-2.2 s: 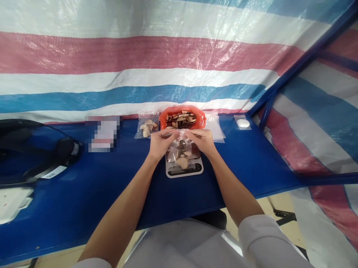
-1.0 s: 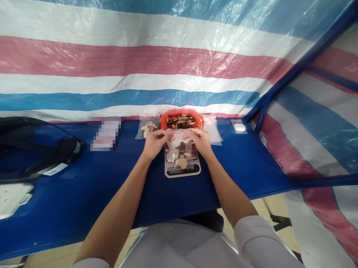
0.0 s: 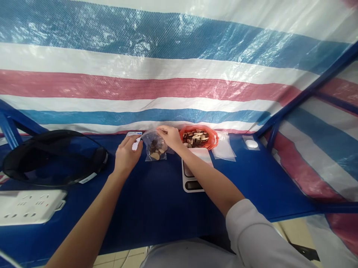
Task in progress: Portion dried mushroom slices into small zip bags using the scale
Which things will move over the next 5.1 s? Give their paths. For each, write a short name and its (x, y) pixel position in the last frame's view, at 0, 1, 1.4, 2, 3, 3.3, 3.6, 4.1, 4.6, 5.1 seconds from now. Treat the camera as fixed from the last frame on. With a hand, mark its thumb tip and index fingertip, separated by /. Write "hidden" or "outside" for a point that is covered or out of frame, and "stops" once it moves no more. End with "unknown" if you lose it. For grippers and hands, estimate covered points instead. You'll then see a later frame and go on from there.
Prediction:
clear zip bag of mushroom slices: (155, 146) (152, 141) stops
clear zip bag: hidden hidden hidden hidden hidden hidden hidden (223, 145) (225, 146) (207, 155)
left hand: (141, 140)/(142, 136) (155, 147)/(158, 143) (155, 143)/(157, 140) (176, 154)/(177, 148) (179, 157)/(178, 151) (179, 157)/(178, 150) (178, 157)/(178, 150) (179, 157)/(178, 151) (176, 152)/(176, 148) (199, 145)/(197, 140)
right hand: (157, 130)/(154, 129) (166, 147)/(161, 146) (165, 151)/(161, 143) (194, 158)/(190, 156) (217, 159)/(212, 151) (217, 160)/(212, 152) (218, 153)/(214, 146) (219, 150)/(215, 149) (234, 144)/(230, 144) (219, 148)/(214, 147)

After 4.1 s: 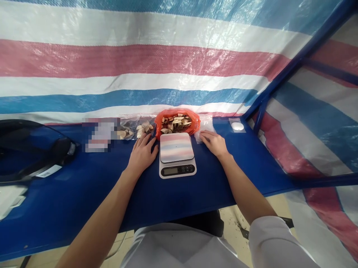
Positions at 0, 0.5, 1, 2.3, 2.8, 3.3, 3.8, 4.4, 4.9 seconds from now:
clear zip bag: (205, 130) (205, 130) (180, 140) (166, 132) (161, 135) (155, 136) (158, 138) (162, 137) (166, 137)
left hand: (157, 145)/(157, 139) (150, 139)/(152, 135) (169, 129)/(172, 125) (162, 117)/(161, 114) (158, 119)/(158, 120) (159, 118)/(155, 116) (164, 119)/(161, 128) (165, 120)/(162, 130) (169, 126)/(166, 116)
right hand: (201, 136)/(198, 135) (213, 128)/(211, 128) (191, 131)/(188, 130) (167, 122)/(167, 123) (168, 119)/(166, 115) (167, 124)/(166, 126) (164, 125)/(164, 129) (168, 126)/(167, 128) (173, 123)/(171, 125)

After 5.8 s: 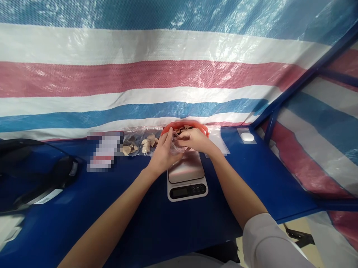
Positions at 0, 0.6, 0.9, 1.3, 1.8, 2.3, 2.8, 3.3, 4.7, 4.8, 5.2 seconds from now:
clear zip bag: (176, 153) (176, 152) (174, 156) (174, 152) (167, 147) (162, 146) (163, 146) (165, 146) (165, 151) (165, 151) (166, 155)
handful of dried mushroom slices: hidden hidden hidden hidden hidden hidden hidden hidden (181, 132) (180, 132) (176, 138)
left hand: (182, 152)/(174, 126) (183, 149)/(176, 130) (180, 148)/(176, 131) (181, 149)/(176, 131) (176, 141)/(170, 129) (172, 139)/(166, 127) (173, 139)/(169, 129) (173, 140)/(169, 129) (178, 145)/(174, 131) (179, 146)/(175, 131) (182, 148)/(180, 132)

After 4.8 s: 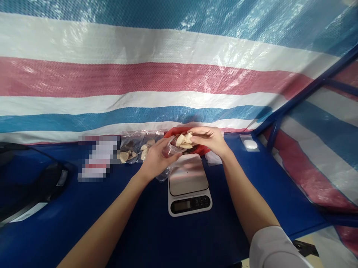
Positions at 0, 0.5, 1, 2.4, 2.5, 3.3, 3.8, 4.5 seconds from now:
clear zip bag: (167, 159) (169, 164) (170, 164) (160, 158) (160, 159) (157, 157) (154, 156) (158, 159)
handful of dried mushroom slices: (184, 140) (180, 146) hidden hidden hidden hidden hidden hidden
left hand: (182, 153)/(177, 137) (185, 157)/(183, 139) (186, 158)/(183, 138) (172, 148)/(167, 133) (172, 149)/(167, 133) (169, 147)/(163, 133) (167, 146)/(160, 132) (171, 151)/(168, 134)
right hand: (189, 140)/(187, 133) (181, 152)/(175, 146) (180, 152)/(175, 147) (179, 147)/(178, 146) (179, 146)/(178, 145) (176, 148)/(173, 148) (171, 151)/(171, 153) (181, 142)/(180, 138)

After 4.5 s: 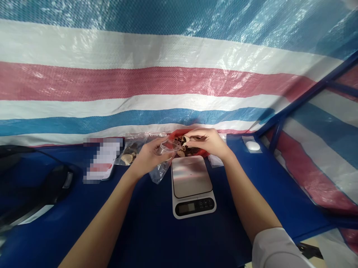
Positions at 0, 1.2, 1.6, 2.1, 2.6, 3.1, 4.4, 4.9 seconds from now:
clear zip bag: (163, 161) (175, 160) (178, 158) (173, 158) (175, 155) (165, 152) (163, 152) (173, 155)
left hand: (176, 153)/(171, 136) (181, 152)/(178, 136) (178, 146)/(178, 149) (174, 142)/(172, 142) (184, 155)/(179, 135) (173, 151)/(171, 138) (170, 150)/(170, 143) (179, 159)/(182, 140)
right hand: (185, 145)/(184, 140) (186, 146)/(184, 152) (187, 145)/(184, 150) (183, 153)/(181, 156) (182, 150)/(179, 148) (186, 151)/(186, 156) (179, 148)/(177, 151) (181, 146)/(176, 149)

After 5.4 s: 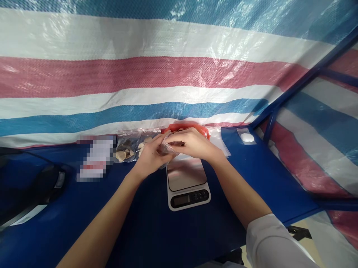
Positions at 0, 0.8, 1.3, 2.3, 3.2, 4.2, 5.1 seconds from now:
clear zip bag: (167, 150) (179, 149) (190, 158) (187, 157) (187, 157) (188, 163) (190, 164)
left hand: (177, 153)/(175, 132) (180, 155)/(176, 134) (183, 162)/(185, 147) (160, 178)/(160, 162) (161, 179)/(160, 163) (180, 169)/(180, 155) (187, 155)/(189, 151)
right hand: (171, 146)/(164, 148) (186, 144)/(183, 142) (202, 152)/(199, 150) (212, 163)/(207, 155) (210, 167)/(206, 153) (206, 156)/(204, 149) (205, 157)/(202, 147)

